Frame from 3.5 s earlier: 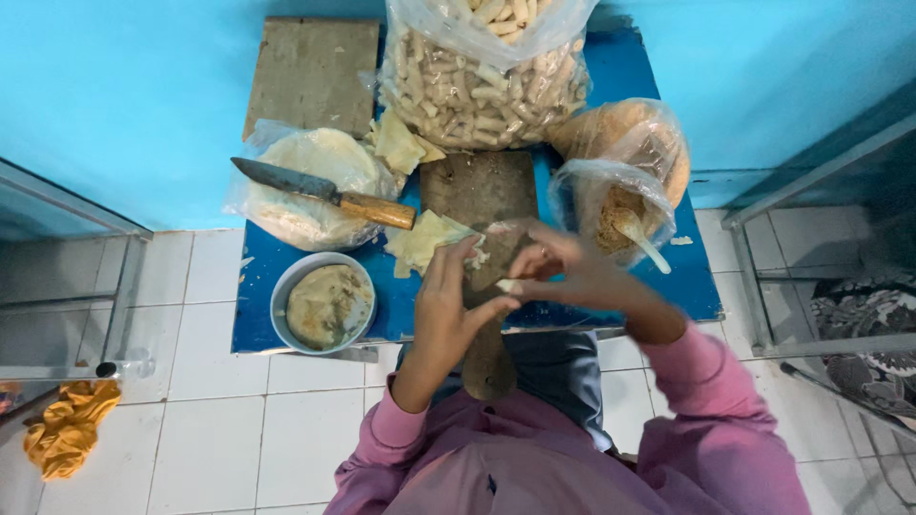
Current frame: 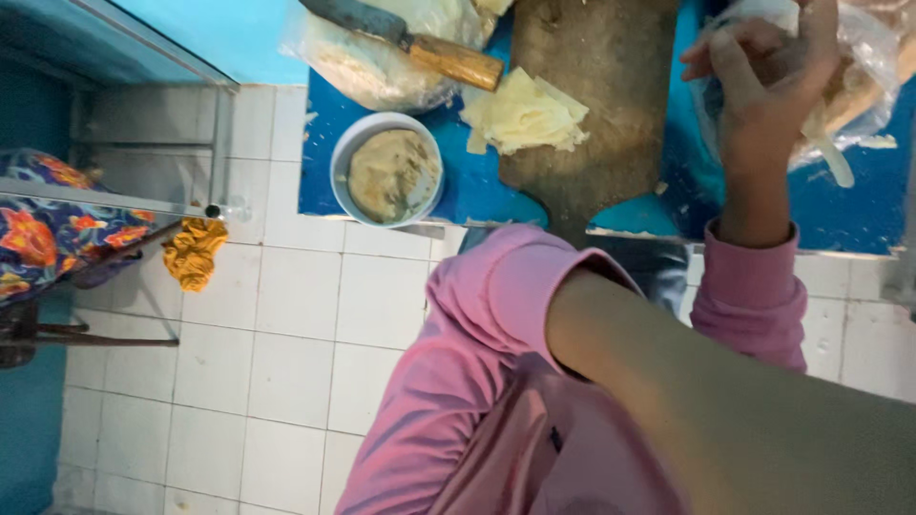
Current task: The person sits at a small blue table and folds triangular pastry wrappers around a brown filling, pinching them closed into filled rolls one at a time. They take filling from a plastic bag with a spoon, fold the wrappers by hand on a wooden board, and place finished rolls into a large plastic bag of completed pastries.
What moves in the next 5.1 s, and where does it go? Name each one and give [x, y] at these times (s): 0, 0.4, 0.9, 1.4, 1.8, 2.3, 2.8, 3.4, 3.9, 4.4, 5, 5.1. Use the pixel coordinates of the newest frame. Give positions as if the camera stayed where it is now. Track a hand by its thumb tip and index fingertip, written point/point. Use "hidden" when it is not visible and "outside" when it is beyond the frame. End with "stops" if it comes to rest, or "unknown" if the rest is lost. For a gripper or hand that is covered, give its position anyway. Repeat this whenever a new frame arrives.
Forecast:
small piece of pastry wrapper: hidden hidden hidden hidden hidden hidden [536, 160] [589, 181] [593, 201] hidden hidden hidden
left hand: outside [650, 432]/[797, 385] [494, 197]/[502, 180] [587, 148]/[582, 106] [567, 176]/[588, 149] [537, 206]/[552, 186] [532, 176]/[517, 145] [585, 185]/[579, 172] [575, 190]/[577, 183] [518, 146]/[515, 137] [514, 138]/[505, 137] [513, 141]/[506, 137]
right hand: [726, 55]/outside [611, 108]/[620, 66] [543, 85]/[540, 39] [620, 121]/[616, 54] [645, 163]/[633, 130] [497, 128]/[479, 95] [559, 160]/[562, 91] [601, 198]/[634, 131] [601, 202]/[628, 136] [648, 154]/[689, 103] [602, 166]/[608, 135] [601, 170]/[605, 139]

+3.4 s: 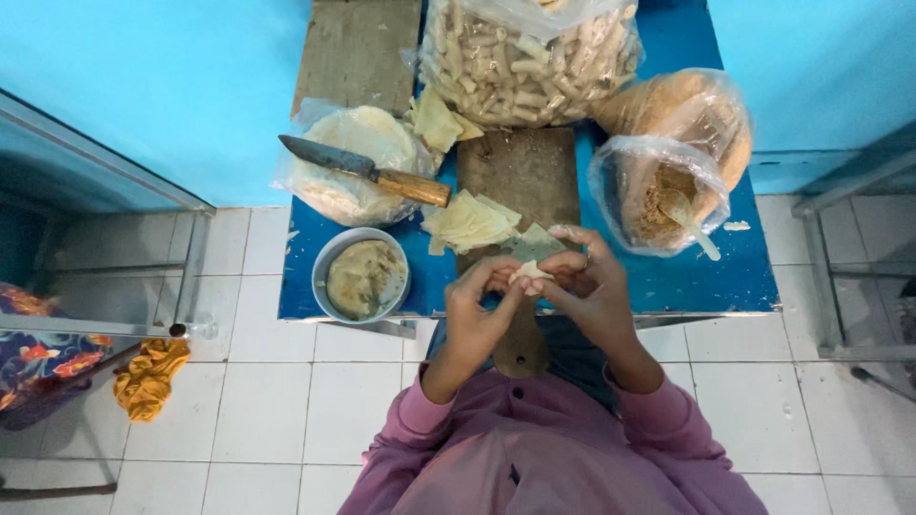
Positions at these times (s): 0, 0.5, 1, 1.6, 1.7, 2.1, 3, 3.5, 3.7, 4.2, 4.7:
small round bowl of paste: [361, 276] [361, 276] [361, 276] [361, 276] [361, 276] [361, 276] [383, 275] [409, 281] [408, 280] [373, 273] [373, 273]
left hand: [524, 277]/[518, 267] [517, 281]/[518, 275] [469, 250]/[466, 243] [465, 244]/[458, 244] [465, 246]/[459, 244] [462, 272]/[454, 257] [409, 312]/[345, 258] [429, 315]/[398, 273] [428, 316]/[394, 272] [417, 308]/[337, 265] [527, 292]/[519, 259]
right hand: [540, 286]/[557, 233] [541, 289]/[554, 237] [571, 249]/[592, 211] [538, 261]/[537, 238] [537, 264]/[535, 241] [539, 243]/[538, 221] [522, 282]/[489, 255] [448, 298]/[417, 277] [454, 302]/[430, 290] [568, 249]/[534, 227] [564, 247]/[539, 223]

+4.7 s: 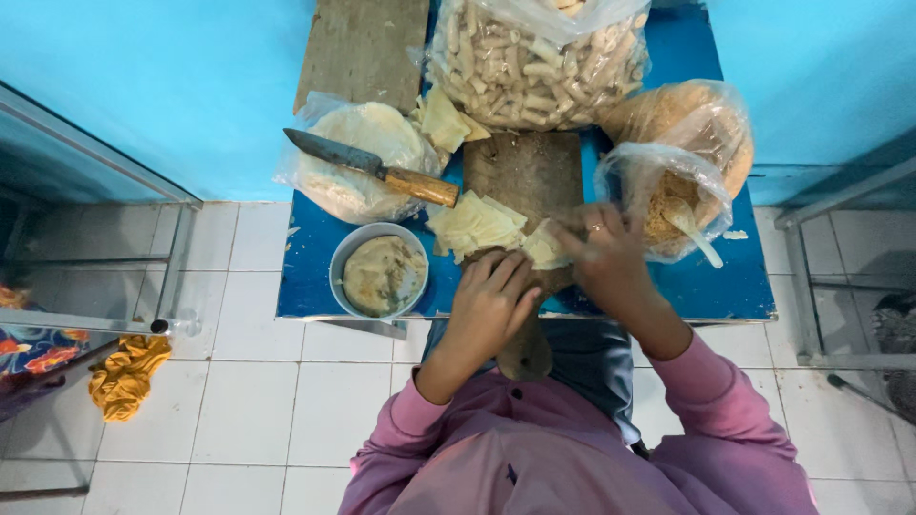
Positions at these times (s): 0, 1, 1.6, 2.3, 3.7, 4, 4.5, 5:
white plastic spoon: [691, 232] [697, 215] [711, 228] [707, 229] [575, 272] [597, 258] [692, 224] [689, 219]
triangular pastry wrapper: [545, 246] [545, 246] [545, 246] [545, 246] [536, 264] stops
left hand: [537, 294]/[530, 261] [520, 277]/[521, 252] [534, 256]/[527, 240] [536, 253]/[528, 236] [527, 271]/[516, 250] [527, 273]/[517, 250] [533, 273]/[526, 256] [527, 280]/[538, 264]
right hand: [573, 250]/[549, 227] [702, 222]/[729, 209] [745, 233]/[761, 226] [737, 234]/[752, 224] [615, 280]/[629, 270] [651, 268]/[669, 256] [645, 259]/[667, 238] [567, 271]/[584, 234]

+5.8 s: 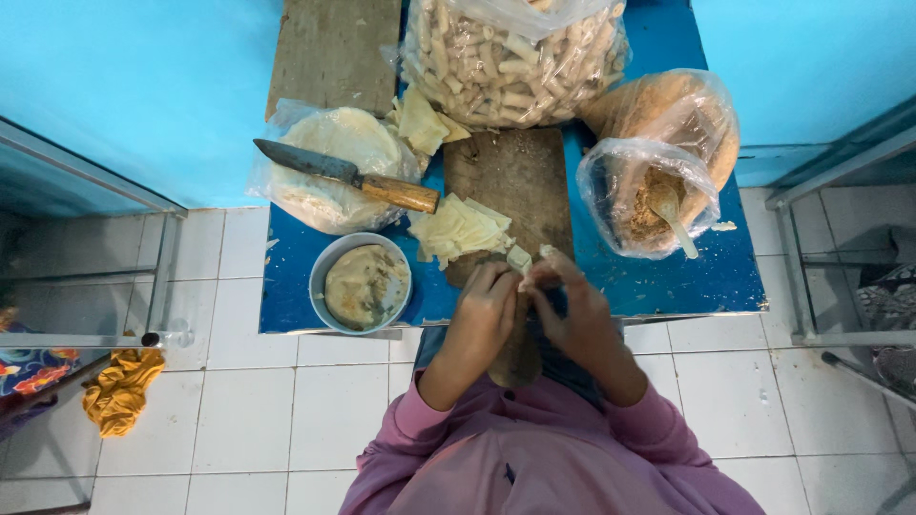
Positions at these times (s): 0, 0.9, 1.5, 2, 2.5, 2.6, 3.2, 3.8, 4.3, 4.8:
triangular pastry wrapper: [520, 262] [521, 258] [517, 257] [520, 254] [517, 246] [516, 246] [515, 246] [514, 247] [548, 288] hidden
left hand: [514, 289]/[520, 276] [510, 279]/[514, 268] [514, 277]/[514, 267] [515, 272]/[517, 261] [514, 263]/[516, 254] [513, 261]/[515, 252] [505, 265]/[513, 248] [514, 262]/[507, 228] [501, 292]/[460, 239] [459, 289]/[439, 260]
right hand: [531, 290]/[548, 255] [530, 278]/[533, 242] [534, 282]/[523, 256] [532, 270]/[530, 228] [529, 269]/[526, 232] [526, 269]/[523, 234] [531, 263]/[528, 232] [529, 257]/[546, 197] [547, 288]/[528, 253] [490, 236]/[481, 195]

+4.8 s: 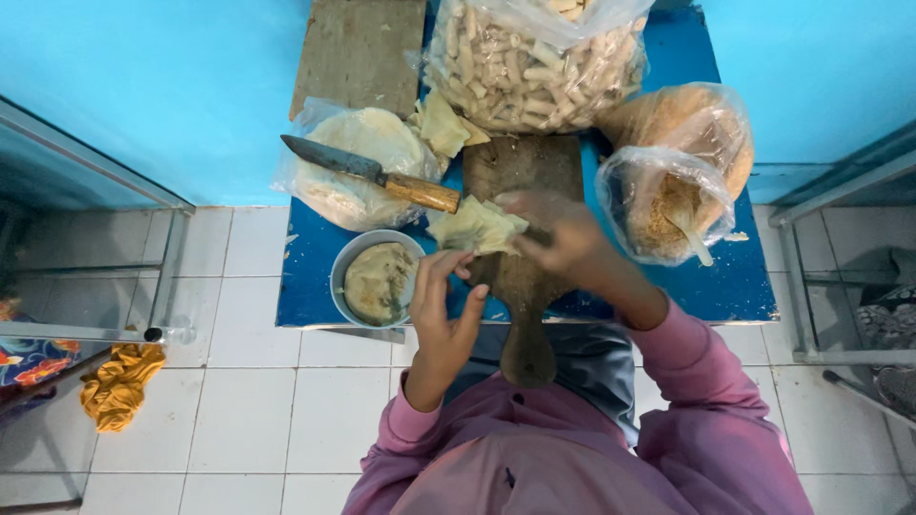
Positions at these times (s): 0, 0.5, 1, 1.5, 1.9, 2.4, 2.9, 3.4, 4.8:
small round bowl of paste: [379, 279] [379, 279] [379, 279] [379, 279] [379, 279] [427, 284] [432, 287] [396, 282] [395, 279]
triangular pastry wrapper: [501, 229] [506, 228] [541, 263] [552, 260] stops
left hand: [487, 282]/[468, 254] [479, 275]/[476, 257] [524, 267]/[517, 244] [524, 288]/[536, 266] [426, 310]/[373, 276] [447, 330]/[395, 264] [454, 334]/[414, 274] [432, 325]/[357, 258] [522, 294]/[527, 272]
right hand: [514, 234]/[510, 194] [507, 234]/[492, 195] [559, 251]/[554, 213] [575, 289]/[574, 274] [586, 272]/[585, 245] [504, 299]/[469, 281] [472, 306]/[454, 286] [580, 260]/[556, 237] [431, 328]/[416, 316]

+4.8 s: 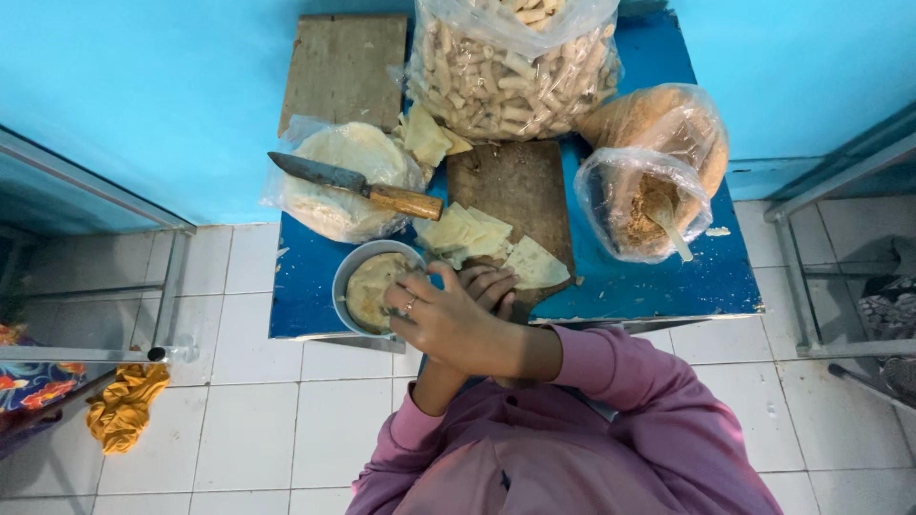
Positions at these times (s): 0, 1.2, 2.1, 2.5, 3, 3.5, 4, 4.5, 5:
white plastic spoon: [670, 227] [678, 213] [695, 224] [571, 267] [552, 281] [668, 215] [659, 218] stops
left hand: [507, 297]/[510, 275] [528, 278]/[502, 264] [518, 272]/[505, 253] [510, 274]/[499, 251] [511, 273]/[496, 264] [511, 273]/[498, 271] [514, 279]/[517, 268] [519, 287]/[525, 272] [515, 288]/[520, 276]
right hand: [415, 333]/[400, 322] [687, 223]/[726, 207] [730, 237]/[781, 219] [621, 270]/[649, 240] [579, 307]/[592, 296] [674, 241]/[692, 222] [548, 281]/[580, 243] [542, 283]/[561, 259] [540, 292]/[538, 264]

